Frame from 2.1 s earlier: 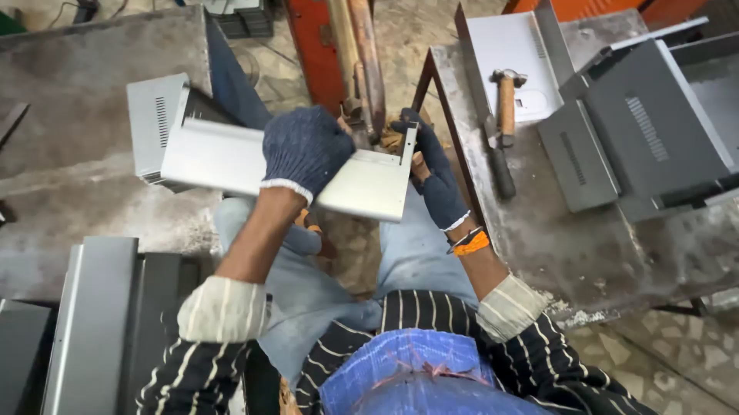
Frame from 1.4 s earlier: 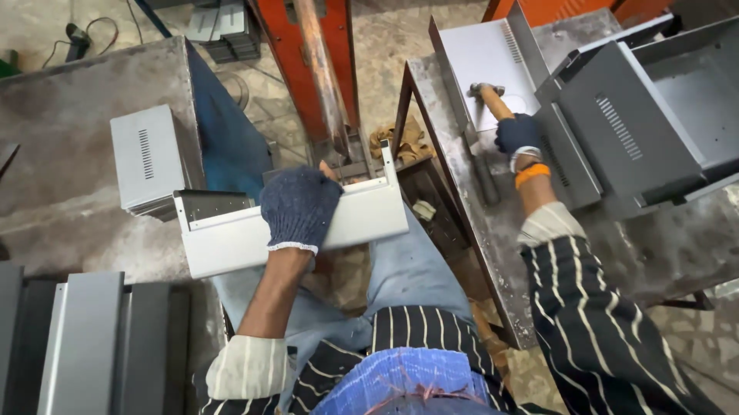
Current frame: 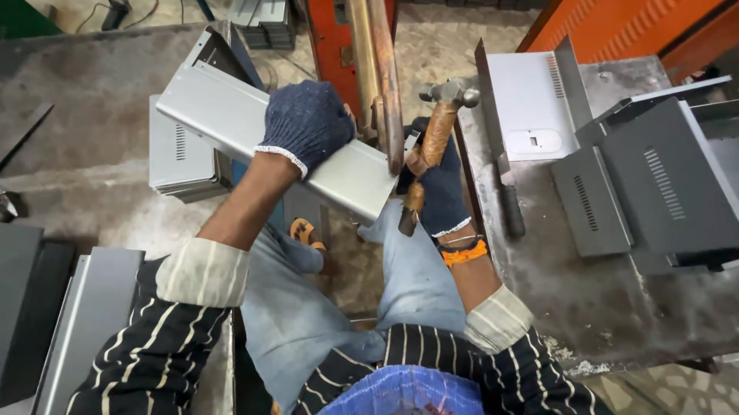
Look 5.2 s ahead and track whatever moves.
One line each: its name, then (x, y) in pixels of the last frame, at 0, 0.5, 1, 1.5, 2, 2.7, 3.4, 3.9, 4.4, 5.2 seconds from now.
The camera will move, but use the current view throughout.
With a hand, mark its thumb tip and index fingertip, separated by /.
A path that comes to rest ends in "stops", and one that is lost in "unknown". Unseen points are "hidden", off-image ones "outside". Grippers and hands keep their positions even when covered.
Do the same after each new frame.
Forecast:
grey sheet-metal casing: (277, 141) (297, 173) (344, 253) (366, 251) (403, 263) outside outside stops
wooden-handled ball-peen hammer: (434, 144) (453, 158) (497, 290) (501, 282) (513, 136) (516, 141) stops
flat file with black handle: (503, 171) (503, 171) (503, 171) (503, 171) (503, 171) (503, 171) (503, 171) (516, 162) (419, 211) (396, 219)
left hand: (346, 108)/(329, 115) (361, 133)/(345, 142) (356, 168)/(343, 187) (365, 174)/(352, 193) (389, 199)/(376, 222) (657, 383)/(733, 371) (548, 269)/(533, 266) (379, 226)/(380, 227) (380, 108)/(388, 88) (366, 93)/(381, 80)
right hand: (409, 157)/(420, 129) (434, 161)/(433, 146) (483, 278)/(476, 267) (484, 267)/(482, 248) (508, 157)/(519, 137) (576, 201)/(565, 193) (568, 179)/(583, 163) (511, 199)/(511, 187) (443, 257)/(416, 238) (397, 234)/(382, 241)

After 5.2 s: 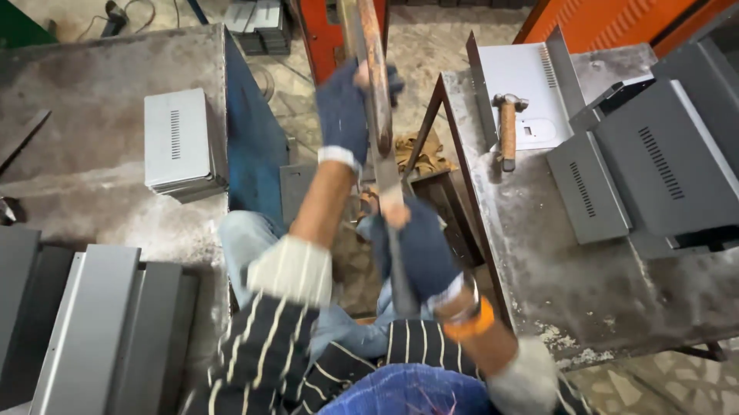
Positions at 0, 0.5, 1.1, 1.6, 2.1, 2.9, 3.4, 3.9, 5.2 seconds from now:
flat file with black handle: (389, 190) (384, 188) (403, 219) (408, 224) (401, 201) (404, 223) (474, 164) (493, 114) (475, 184)
grey sheet-metal casing with keyholes: (95, 334) (95, 334) (95, 334) (95, 334) (95, 334) (95, 334) (95, 334) (95, 334) (42, 353)
left hand: (359, 65)/(375, 53) (361, 69)/(373, 56) (376, 104)/(387, 89) (377, 109)/(390, 101) (368, 93)/(387, 87) (377, 113)/(396, 109) (345, 149)/(358, 153) (418, 200)/(425, 211) (149, 319)/(26, 315)
right hand: (390, 205)/(376, 213) (391, 210)/(376, 220) (409, 241)/(390, 251) (417, 253)/(398, 259) (407, 221)/(385, 225) (404, 247)/(389, 252) (469, 195)/(454, 208) (500, 155)/(504, 152) (307, 251)/(307, 235)

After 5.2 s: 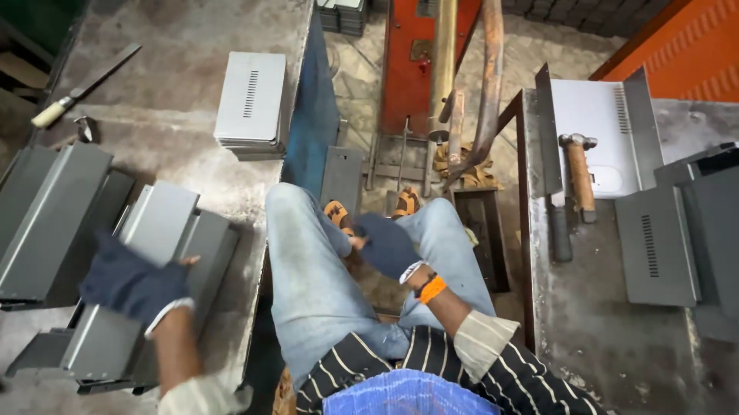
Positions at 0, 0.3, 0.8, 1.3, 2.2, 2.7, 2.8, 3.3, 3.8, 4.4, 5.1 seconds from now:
grey sheet-metal casing with keyholes: (133, 277) (173, 267) (317, 140) (727, 180) (499, 126) (506, 114) (507, 118) (517, 120) (522, 127) (522, 117) (516, 123)
small grey vented panel: (251, 96) (251, 96) (251, 96) (251, 96) (251, 96) (245, 77) (248, 72) (325, 119) (390, 184) (390, 160) (393, 173)
left hand: (194, 266)/(95, 235) (199, 252)/(156, 205) (318, 225)/(296, 136) (603, 268)/(585, 250) (317, 103)/(324, 112) (252, 108)/(206, 99) (238, 85)/(210, 81) (318, 142)/(346, 142) (368, 172)/(399, 187) (375, 166)/(409, 161) (438, 214)/(396, 164)
right hand: (355, 239)/(358, 223) (274, 267)/(257, 216) (339, 213)/(459, 125) (582, 248)/(584, 234) (466, 210)/(452, 203) (466, 210)/(455, 204) (466, 209)/(462, 205) (467, 204)/(470, 187) (468, 210)/(469, 198) (466, 204)/(463, 193) (496, 199)/(496, 179)

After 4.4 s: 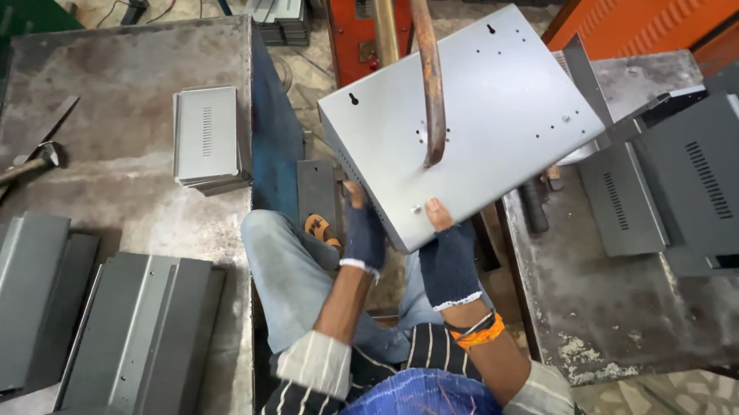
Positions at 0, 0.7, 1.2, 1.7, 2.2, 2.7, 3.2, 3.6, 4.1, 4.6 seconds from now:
grey sheet-metal casing with keyholes: (462, 127) (465, 134) (457, 138) (461, 128) (495, 86) (488, 74) (487, 78) (491, 86) (490, 113) (491, 100)
small grey vented panel: (356, 175) (358, 190) (359, 191) (359, 193) (394, 129) (386, 117) (383, 125) (388, 134) (437, 203) (470, 199)
left hand: (341, 186)/(374, 172) (410, 223)/(361, 180) (393, 237)/(375, 209) (409, 240)/(365, 189) (443, 209)/(378, 134) (438, 192)/(380, 114) (436, 200)/(377, 121) (445, 203)/(381, 135) (366, 164)/(364, 129) (398, 165)/(407, 143)
right hand: (434, 208)/(431, 197) (461, 199)/(458, 178) (449, 217)/(455, 198) (465, 195)/(457, 178) (498, 143)/(490, 125) (487, 130)/(480, 119) (483, 140)/(476, 128) (491, 145)/(480, 128) (533, 167)/(530, 137) (555, 136)/(524, 126)

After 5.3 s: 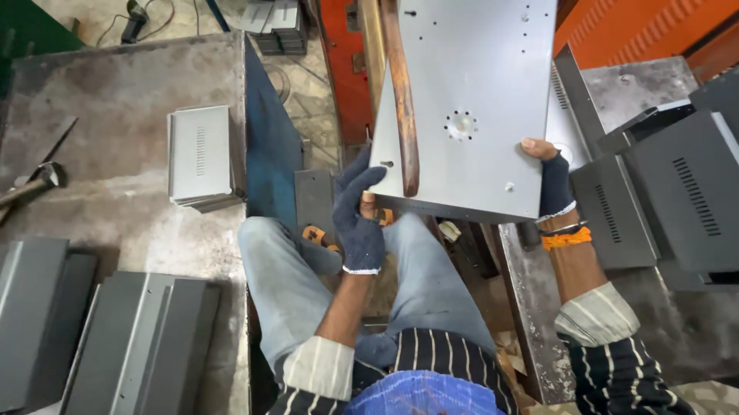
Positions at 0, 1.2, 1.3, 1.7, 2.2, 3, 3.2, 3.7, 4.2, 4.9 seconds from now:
grey sheet-metal casing with keyholes: (464, 110) (457, 108) (456, 109) (418, 98) (380, 103) (432, 185) (429, 211) (502, 163) (510, 160) (512, 160)
small grey vented panel: (453, 212) (451, 209) (448, 211) (405, 202) (371, 203) (364, 201) (370, 200) (389, 195) stops
left hand: (371, 187)/(381, 171) (377, 197)/(366, 163) (373, 203)/(367, 167) (320, 184)/(335, 190) (283, 194)/(301, 196) (370, 183)/(325, 174) (394, 166)/(362, 135) (404, 197)/(382, 143) (402, 200)/(385, 143) (401, 204)/(384, 150)
right hand: (528, 143)/(500, 141) (522, 130)/(491, 126) (519, 132)/(487, 121) (484, 132)/(456, 122) (446, 127)/(424, 123) (473, 208)/(477, 196) (468, 181)/(475, 148) (442, 130)/(464, 143) (443, 130)/(464, 145) (439, 136)/(458, 149)

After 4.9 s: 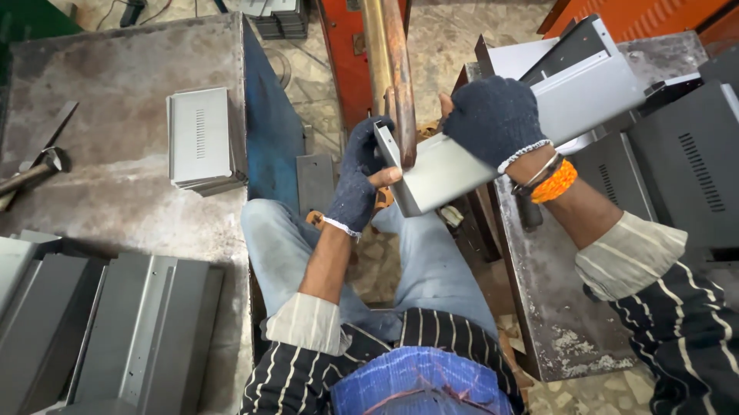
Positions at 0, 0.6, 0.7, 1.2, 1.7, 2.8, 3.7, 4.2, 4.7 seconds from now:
grey sheet-metal casing with keyholes: (514, 129) (509, 116) (509, 109) (499, 116) (504, 182) (299, 126) (295, 136) (308, 136) (309, 124)
small grey vented panel: (393, 167) (392, 150) (392, 146) (389, 157) (389, 203) (217, 36) (213, 58) (229, 56) (227, 39)
left hand: (401, 176)/(384, 123) (399, 143)/(384, 100) (398, 141)/(384, 98) (335, 123)/(380, 112) (336, 158)/(356, 141) (383, 110)/(352, 117) (372, 118)/(355, 117) (378, 100)/(362, 103) (384, 98)/(368, 99)
right hand: (440, 105)/(459, 119) (442, 88)/(464, 98) (439, 79)/(457, 95) (435, 97)/(456, 105) (442, 140)/(471, 165) (420, 180)/(434, 120) (422, 177)/(427, 124) (435, 133)/(429, 105) (436, 130)/(433, 104)

